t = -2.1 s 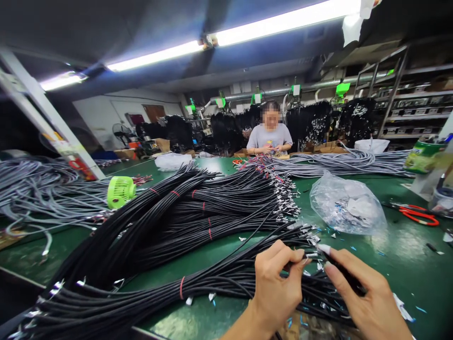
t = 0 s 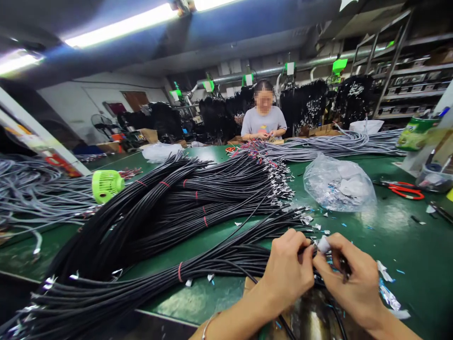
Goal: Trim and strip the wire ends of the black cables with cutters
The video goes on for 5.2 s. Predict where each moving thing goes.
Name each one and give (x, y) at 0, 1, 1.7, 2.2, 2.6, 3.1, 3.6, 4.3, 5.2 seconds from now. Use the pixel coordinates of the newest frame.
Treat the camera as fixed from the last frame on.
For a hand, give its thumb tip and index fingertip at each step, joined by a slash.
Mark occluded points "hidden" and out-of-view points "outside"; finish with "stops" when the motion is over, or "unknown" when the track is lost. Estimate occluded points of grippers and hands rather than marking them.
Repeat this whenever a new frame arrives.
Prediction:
small black cutters: (343, 265) (346, 255) (342, 259) (342, 263) (341, 263) (344, 264) (348, 250) (329, 256) (345, 256)
black cable: (307, 248) (303, 243) (293, 246) (293, 249) (293, 249) (294, 243) (299, 251) (306, 251) (307, 257)
left hand: (307, 249)/(311, 258) (311, 244)/(311, 247) (303, 256)/(313, 265) (301, 255)/(317, 264) (297, 256)/(319, 263) (298, 240)/(305, 249) (311, 252)/(314, 256) (308, 244)/(314, 267) (307, 245)/(314, 272)
right hand: (318, 253)/(319, 254) (320, 244)/(317, 246) (318, 251)/(311, 237) (315, 251)/(303, 246) (314, 251)/(306, 244) (319, 252)/(312, 244) (319, 243)/(325, 256) (337, 245)/(330, 241) unknown

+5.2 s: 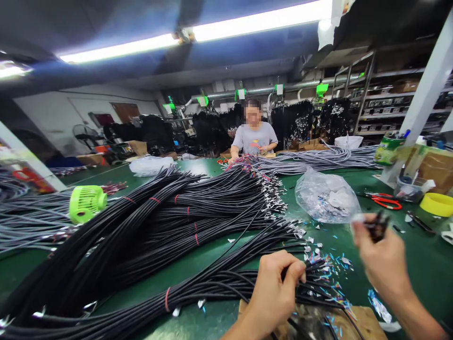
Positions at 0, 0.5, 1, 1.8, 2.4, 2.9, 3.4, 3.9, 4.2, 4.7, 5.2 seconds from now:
small black cutters: (334, 267) (343, 266) (340, 295) (338, 272) (345, 263) (343, 269) (340, 269) (337, 259) (338, 264) (334, 287) (337, 275)
black cable: (300, 270) (299, 261) (297, 259) (295, 261) (298, 265) (299, 270) (298, 265) (298, 262) (296, 261) (293, 259) (290, 261)
left hand: (299, 258)/(307, 285) (299, 258)/(304, 273) (299, 255)/(302, 269) (299, 260)/(300, 271) (299, 261)/(302, 280) (315, 282)/(309, 264) (303, 266)/(314, 261) (310, 264)/(310, 262) (305, 264)/(301, 265) (298, 260)/(302, 266) (295, 263)/(294, 268)

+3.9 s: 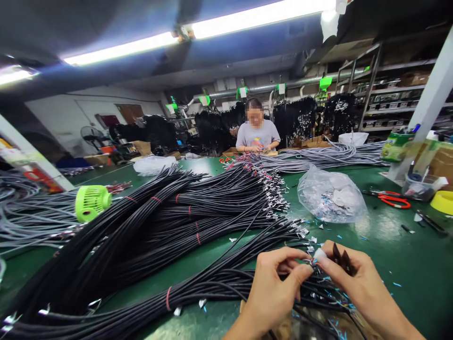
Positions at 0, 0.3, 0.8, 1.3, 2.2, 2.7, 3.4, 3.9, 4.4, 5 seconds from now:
small black cutters: (343, 262) (344, 267) (341, 291) (344, 280) (342, 280) (346, 281) (345, 269) (347, 280) (329, 269) (391, 239)
black cable: (302, 263) (299, 263) (297, 261) (293, 263) (292, 264) (295, 261) (301, 269) (300, 264) (300, 271) (296, 260)
left hand: (314, 267)/(315, 264) (309, 267)/(305, 267) (302, 262)/(306, 269) (298, 265)/(298, 271) (290, 264)/(301, 268) (296, 261)/(297, 265) (307, 268)/(310, 287) (303, 262)/(307, 277) (308, 271)/(308, 277) (303, 252)/(303, 284)
right hand: (316, 256)/(324, 273) (316, 259)/(320, 275) (323, 273)/(316, 266) (318, 268)/(308, 258) (313, 266)/(303, 259) (318, 267)/(307, 257) (315, 265)/(322, 274) (321, 269)/(320, 272) (313, 271)/(314, 277) (348, 237)/(348, 242)

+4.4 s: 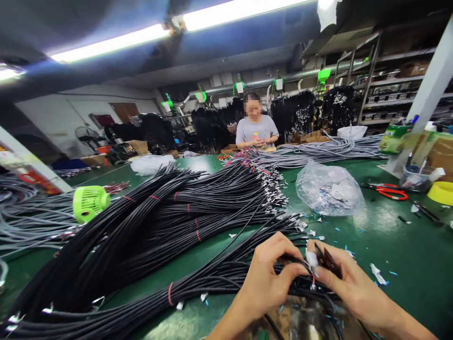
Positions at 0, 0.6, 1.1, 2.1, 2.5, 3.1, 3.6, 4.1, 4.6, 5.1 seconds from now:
small black cutters: (328, 261) (389, 230) (347, 265) (343, 292) (329, 301) (345, 274) (348, 279) (348, 271) (342, 272) (347, 272)
black cable: (299, 263) (295, 253) (300, 254) stops
left hand: (306, 263)/(306, 269) (301, 245)/(302, 276) (304, 250)/(307, 275) stops
right hand: (311, 263)/(313, 269) (346, 229)/(346, 234) (317, 255)/(319, 263) (326, 263)/(320, 261) (331, 276)/(313, 268) (317, 259)/(315, 250) (323, 262)/(318, 252) (317, 258)/(314, 246) (317, 261)/(313, 239) (319, 258)/(316, 239)

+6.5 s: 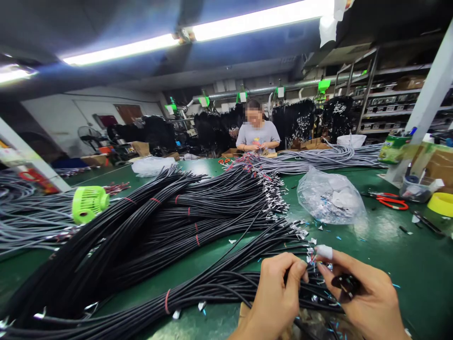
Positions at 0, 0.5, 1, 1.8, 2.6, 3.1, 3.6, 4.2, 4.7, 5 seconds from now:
small black cutters: (346, 285) (347, 284) (346, 283) (362, 271) (349, 277) (349, 287) (342, 294) (342, 269) (343, 279) (345, 281)
left hand: (302, 261)/(307, 287) (304, 260)/(308, 287) (305, 263)/(308, 289) (303, 259)/(306, 282) (302, 263)/(307, 272) (300, 262)/(305, 271) (299, 264)/(306, 274) (305, 268)/(310, 279) (303, 259)/(305, 273) (304, 260)/(306, 277)
right hand: (323, 270)/(317, 251) (322, 271)/(316, 256) (322, 270)/(316, 252) (332, 256)/(330, 240) (319, 267)/(316, 251) (328, 272)/(327, 256) (331, 275)/(323, 256) (317, 272)/(306, 251) (319, 275)/(312, 247) (319, 275)/(311, 252)

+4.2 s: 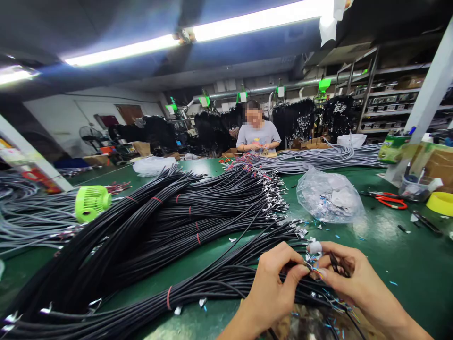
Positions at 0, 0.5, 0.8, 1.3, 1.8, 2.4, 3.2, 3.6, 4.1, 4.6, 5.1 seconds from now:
small black cutters: (339, 266) (340, 276) (342, 278) (337, 280) (334, 279) (324, 233) (325, 220) (323, 225) (324, 243) (330, 254) (323, 257)
black cable: (303, 265) (301, 257) (300, 258) (291, 252) (298, 259) (300, 261) hidden hidden hidden hidden hidden
black cable: hidden hidden hidden hidden hidden hidden hidden (296, 240) (290, 238) (289, 240) (286, 238)
left hand: (303, 265)/(307, 276) (301, 256)/(303, 270) (302, 257)/(304, 274) (293, 246)/(291, 270) (301, 250)/(300, 272) (300, 261)/(302, 261) (301, 251)/(298, 250) (296, 244)/(297, 246) (287, 246)/(296, 229) (288, 244)/(295, 245) (285, 238)/(290, 245)
right hand: (314, 269)/(305, 249) (317, 272)/(310, 245) (317, 272)/(309, 249) (315, 271)/(307, 247) (313, 271)/(312, 277) (315, 235)/(314, 229) (325, 224)/(325, 216) (321, 226)/(318, 229) (304, 238)/(304, 245) (307, 248)/(301, 237) (305, 251)/(301, 232)

